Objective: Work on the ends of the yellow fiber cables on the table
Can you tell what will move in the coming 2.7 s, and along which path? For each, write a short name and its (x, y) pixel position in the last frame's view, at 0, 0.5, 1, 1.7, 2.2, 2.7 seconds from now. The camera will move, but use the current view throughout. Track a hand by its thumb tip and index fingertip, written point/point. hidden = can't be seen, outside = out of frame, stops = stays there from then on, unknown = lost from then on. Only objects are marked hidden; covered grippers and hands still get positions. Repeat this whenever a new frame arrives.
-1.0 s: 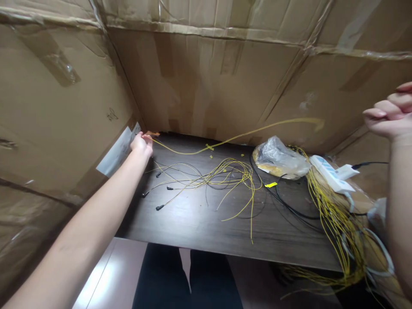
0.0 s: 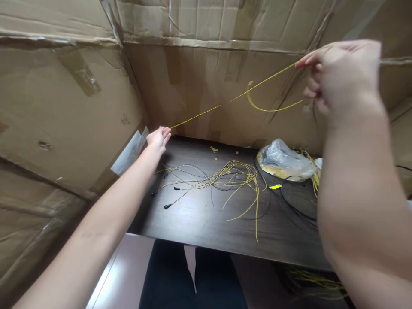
yellow and black fiber cable: (248, 91) (196, 240) (213, 221) (200, 221) (214, 215) (213, 214)
left hand: (162, 127)/(162, 125) (178, 136)/(179, 136) (207, 162)/(209, 160) (219, 163)/(221, 161) (213, 163)/(214, 162) (216, 168)/(217, 164)
right hand: (313, 60)/(296, 65) (269, 106)/(256, 126) (216, 159)/(214, 161) (216, 171)/(212, 172) (224, 167)/(219, 166) (219, 168)/(216, 168)

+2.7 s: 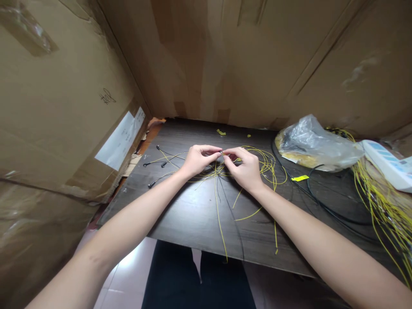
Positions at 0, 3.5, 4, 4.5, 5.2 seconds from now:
yellow and black fiber cable: (218, 210) (217, 219) (217, 216) (220, 213) (219, 210)
left hand: (222, 155)/(223, 151) (222, 161)/(224, 160) (223, 161)/(224, 160) (220, 155)/(222, 153) (218, 155)/(224, 151)

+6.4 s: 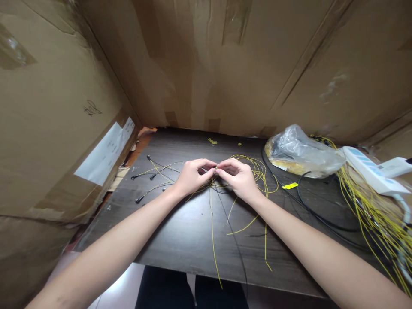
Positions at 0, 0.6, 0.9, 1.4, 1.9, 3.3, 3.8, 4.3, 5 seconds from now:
right hand: (215, 171)/(218, 169) (217, 169)/(216, 167) (216, 170)/(217, 168) (215, 170)/(218, 170) (217, 168)/(217, 172) (220, 168)/(220, 176) (221, 168)/(219, 174) (221, 166)/(222, 176) (221, 166)/(223, 177)

